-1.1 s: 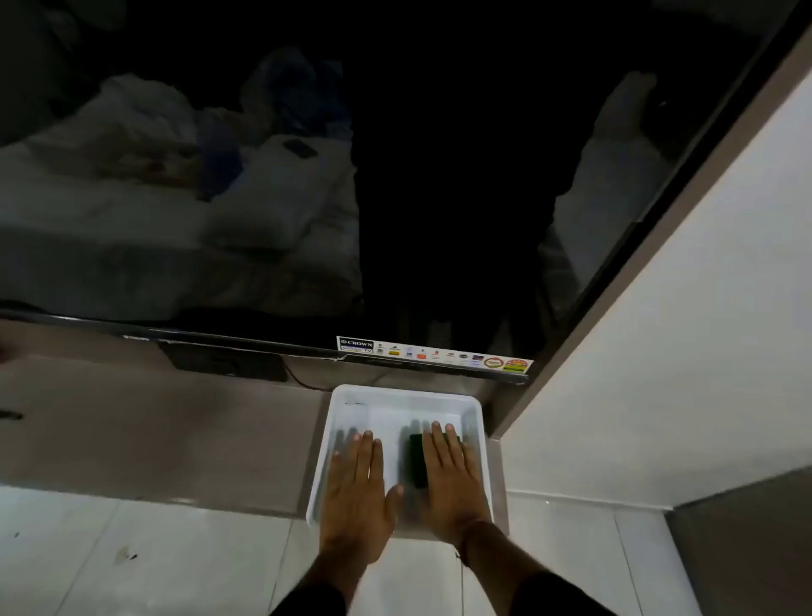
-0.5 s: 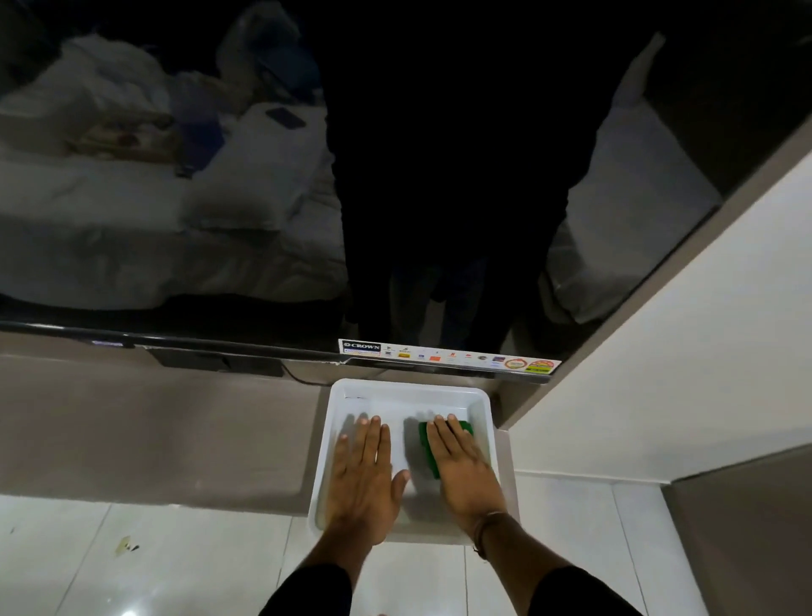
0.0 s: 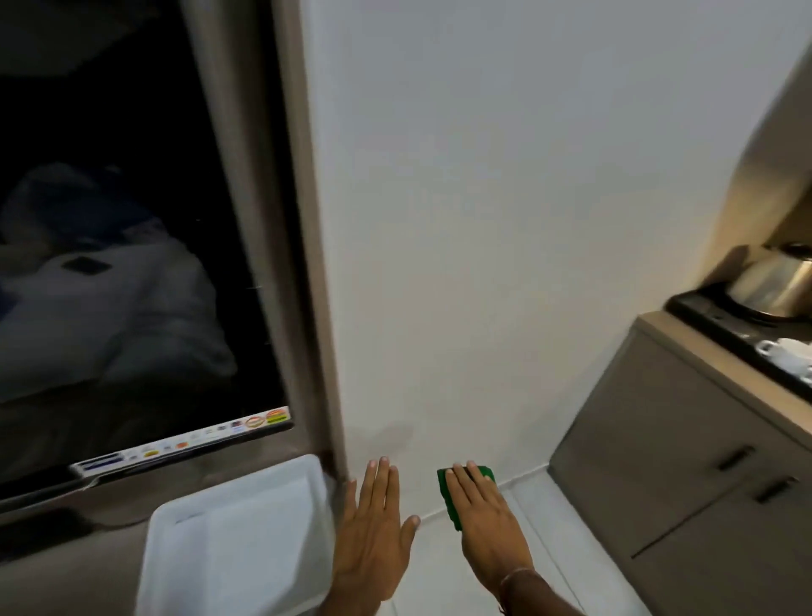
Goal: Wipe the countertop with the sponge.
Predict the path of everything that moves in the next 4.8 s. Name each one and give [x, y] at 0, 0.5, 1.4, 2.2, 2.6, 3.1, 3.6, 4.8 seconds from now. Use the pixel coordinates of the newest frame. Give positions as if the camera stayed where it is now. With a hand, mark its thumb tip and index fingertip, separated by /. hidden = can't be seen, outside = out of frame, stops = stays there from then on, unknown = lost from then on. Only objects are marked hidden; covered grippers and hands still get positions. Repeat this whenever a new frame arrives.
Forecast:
green sponge: [464, 494] outside outside outside outside outside outside outside
left hand: [430, 514]/[404, 463] [732, 523]/[703, 461] outside outside outside outside outside outside
right hand: [487, 513]/[465, 462] outside outside outside outside outside outside outside

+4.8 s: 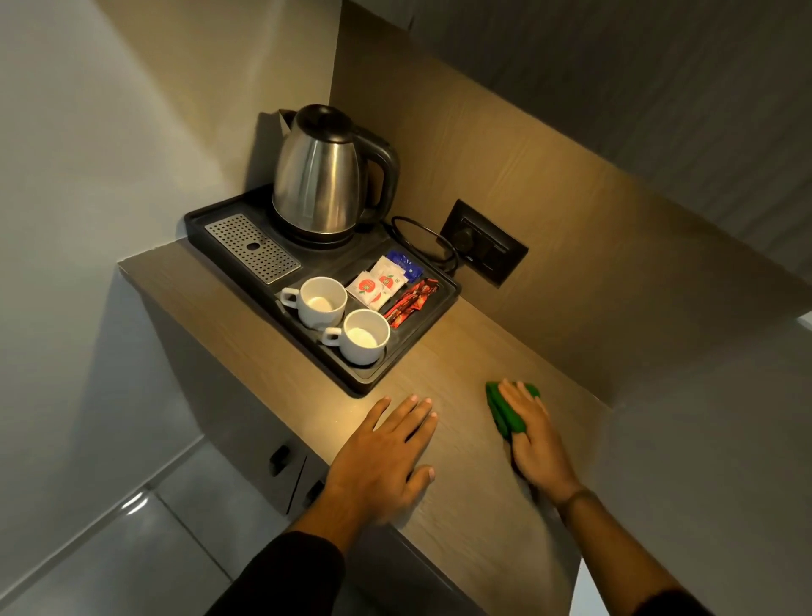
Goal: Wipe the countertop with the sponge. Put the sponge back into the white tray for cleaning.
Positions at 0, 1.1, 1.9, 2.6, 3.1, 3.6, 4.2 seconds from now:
green sponge: [511, 408] [539, 439] [536, 559] outside hidden hidden hidden
left hand: [434, 464]/[435, 411] [431, 467]/[432, 412] [430, 471]/[430, 414] outside unknown
right hand: [518, 426]/[499, 382] [528, 466]/[532, 413] [523, 595]/[534, 526] outside unknown

